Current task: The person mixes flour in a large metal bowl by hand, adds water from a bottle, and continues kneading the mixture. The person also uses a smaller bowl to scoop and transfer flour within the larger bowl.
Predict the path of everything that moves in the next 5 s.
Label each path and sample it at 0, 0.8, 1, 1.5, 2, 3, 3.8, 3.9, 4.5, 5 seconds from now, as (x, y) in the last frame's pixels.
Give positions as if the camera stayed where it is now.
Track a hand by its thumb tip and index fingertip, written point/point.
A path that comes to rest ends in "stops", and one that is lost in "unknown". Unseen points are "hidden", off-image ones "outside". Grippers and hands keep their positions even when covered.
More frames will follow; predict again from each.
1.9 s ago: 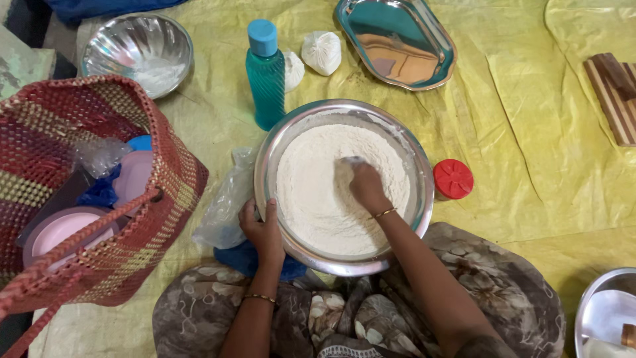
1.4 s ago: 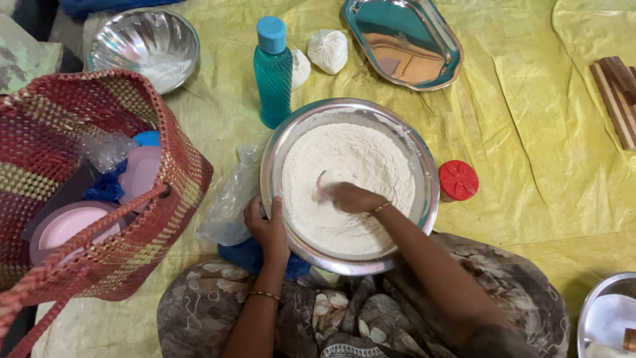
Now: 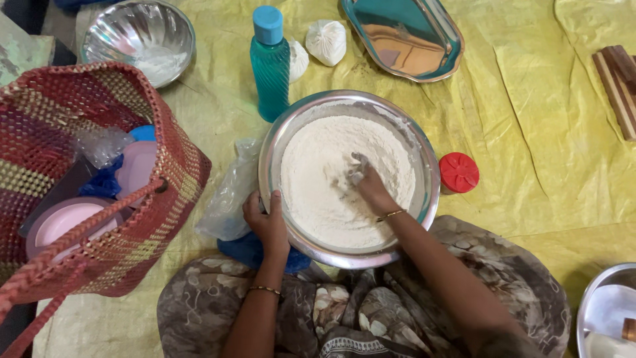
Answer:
left hand: (277, 193)/(262, 191) (278, 193)/(261, 189) (278, 192)/(261, 189) (278, 194)/(262, 191) (278, 192)/(262, 189) (277, 193)/(262, 190) (275, 197)/(249, 191) (292, 206)/(269, 196) (397, 254)/(415, 246) (419, 281)/(429, 268)
right hand: (350, 178)/(349, 161) (334, 154)/(336, 142) (362, 161)/(361, 152) (357, 204)/(359, 208) (347, 175)/(347, 167) (339, 171)/(331, 155) (360, 191)/(364, 184) (357, 192)/(357, 180) (358, 173)/(363, 150) (361, 167)/(361, 149)

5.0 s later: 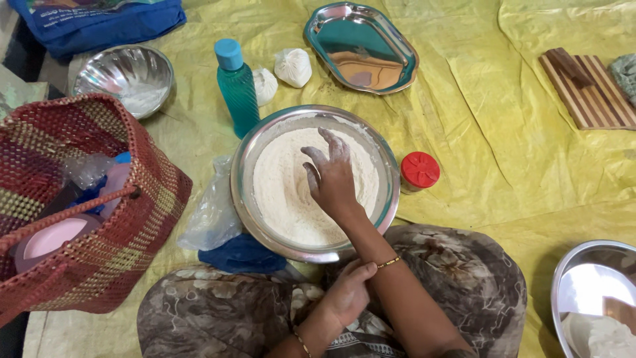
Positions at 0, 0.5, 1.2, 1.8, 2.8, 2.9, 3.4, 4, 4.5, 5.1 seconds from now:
left hand: (371, 266)/(383, 255) (374, 272)/(377, 258) (364, 290)/(367, 273) (369, 286)/(370, 271) (393, 235)/(391, 236) (383, 234)/(377, 232) (375, 256)/(369, 248) (364, 264)/(370, 253) (375, 272)/(377, 262) (284, 217)/(272, 206)
right hand: (308, 167)/(304, 150) (317, 184)/(314, 171) (431, 212)/(433, 211) (430, 217)/(431, 213) (430, 200)/(433, 197) (424, 201)/(426, 198) (560, 186)/(559, 182) outside (601, 162)/(604, 164) (369, 152)/(369, 133)

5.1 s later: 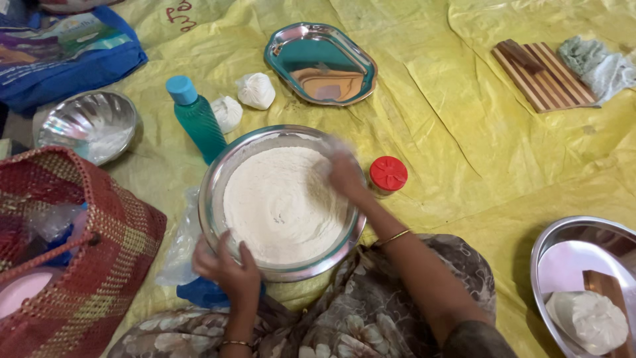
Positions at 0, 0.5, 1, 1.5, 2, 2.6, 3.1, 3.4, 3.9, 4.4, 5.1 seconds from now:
small plastic bag of flour: (256, 91) (256, 91) (256, 91) (256, 91) (258, 97) (236, 145) (269, 222) (270, 228) (267, 229) (273, 235) (256, 234)
left hand: (243, 242)/(229, 232) (224, 246)/(203, 246) (213, 233)/(195, 223) (218, 233)/(203, 223) (213, 239)/(201, 228) (231, 180)/(224, 169) (266, 215)/(268, 201) (265, 225)/(263, 208) (269, 223)/(267, 213) (266, 223)/(266, 210) (244, 219)/(243, 211)
right hand: (326, 164)/(324, 146) (540, 133)/(546, 125) (280, 148)/(274, 145) (269, 93)/(271, 92) (265, 90)/(276, 88) (263, 120)/(263, 127) (289, 189)/(289, 191) (284, 219)/(288, 214) (285, 224)/(290, 217) (292, 227)/(292, 221) (277, 213)/(277, 209)

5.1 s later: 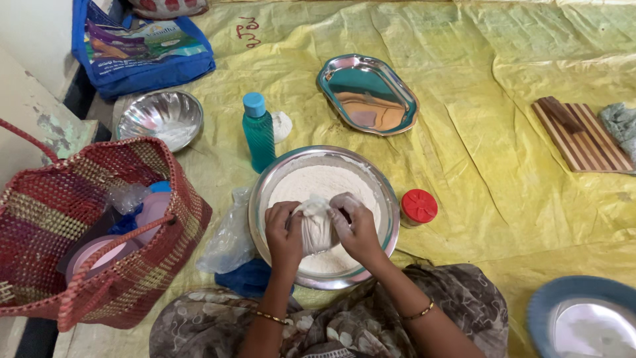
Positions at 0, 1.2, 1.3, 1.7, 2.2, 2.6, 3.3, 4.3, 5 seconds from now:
small plastic bag of flour: (316, 227) (288, 230) (289, 228) (271, 245) (264, 247) (299, 226) (307, 224) (304, 220) (299, 206)
round blue sieve: (586, 323) (523, 334) (527, 286) (398, 181) (327, 208) stops
left hand: (300, 213)/(301, 206) (269, 211)/(269, 209) (267, 212)/(268, 210) (249, 227)/(249, 223) (244, 230)/(244, 222) (280, 207)/(286, 199) (296, 214)/(296, 198) (257, 211)/(242, 186) (299, 224)/(275, 188)
right hand: (332, 213)/(332, 210) (539, 290)/(540, 292) (573, 261)/(576, 268) (446, 194)/(449, 183) (360, 203)/(370, 189) (302, 220)/(294, 196) (309, 207)/(312, 201) (307, 193)/(310, 187) (337, 176)/(336, 173)

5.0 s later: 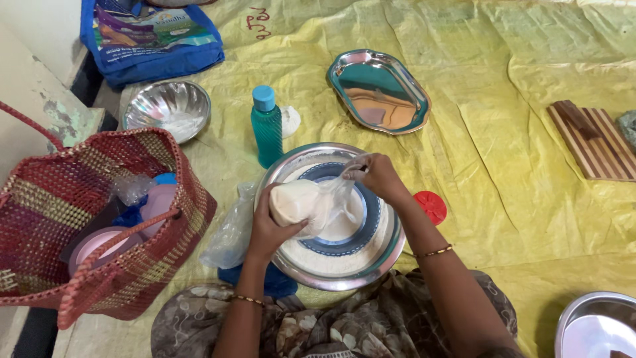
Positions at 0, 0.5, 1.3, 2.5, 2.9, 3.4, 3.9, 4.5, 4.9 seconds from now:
small plastic bag of flour: (306, 205) (310, 197) (304, 196) (308, 178) (306, 179) (299, 181) (292, 190) (330, 198) (316, 195)
left hand: (306, 224)/(282, 186) (306, 208)/(295, 178) (297, 203)/(288, 177) (298, 187)/(289, 167) (295, 185)/(285, 167) (281, 190)/(269, 175) (270, 200)/(259, 187) (319, 176)/(315, 173) (301, 172)/(302, 172)
right hand: (346, 175)/(345, 172) (349, 177)/(346, 173) (337, 186)/(340, 189) (350, 162)/(347, 161) (348, 164)/(343, 160) (347, 166)/(347, 164) (332, 155)/(333, 161) (329, 174)/(332, 170) (345, 207)/(352, 193)

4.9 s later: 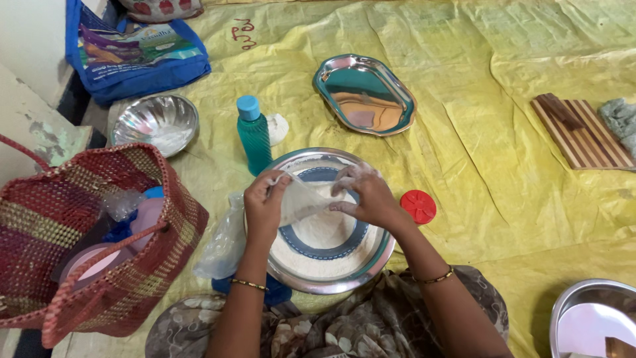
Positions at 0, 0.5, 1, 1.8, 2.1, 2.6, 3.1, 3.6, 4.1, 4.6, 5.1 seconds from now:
small plastic bag of flour: (300, 201) (283, 212) (300, 215) (306, 211) (313, 216) (334, 127) (306, 122) stops
round blue sieve: (322, 213) (322, 213) (322, 213) (322, 213) (322, 213) (322, 213) (322, 213) (322, 213) (322, 213) (325, 209) (328, 197)
left hand: (287, 179)/(287, 178) (248, 178)/(255, 176) (272, 174)/(282, 174) (296, 183)/(300, 182) (304, 182)/(308, 175) (234, 212)/(232, 204) (238, 210)/(237, 202) (231, 223)/(217, 210) (245, 243)/(226, 232) (248, 249)/(241, 237) (250, 246)/(244, 237)
right hand: (331, 211)/(338, 197) (309, 193)/(307, 188) (315, 213)/(318, 205) (320, 194)/(319, 194) (314, 189)/(317, 193) (341, 97)/(341, 102) (316, 112)/(316, 109) (542, 184)/(562, 188) (374, 196)/(379, 184) (368, 203)/(374, 193) (369, 210)/(376, 198)

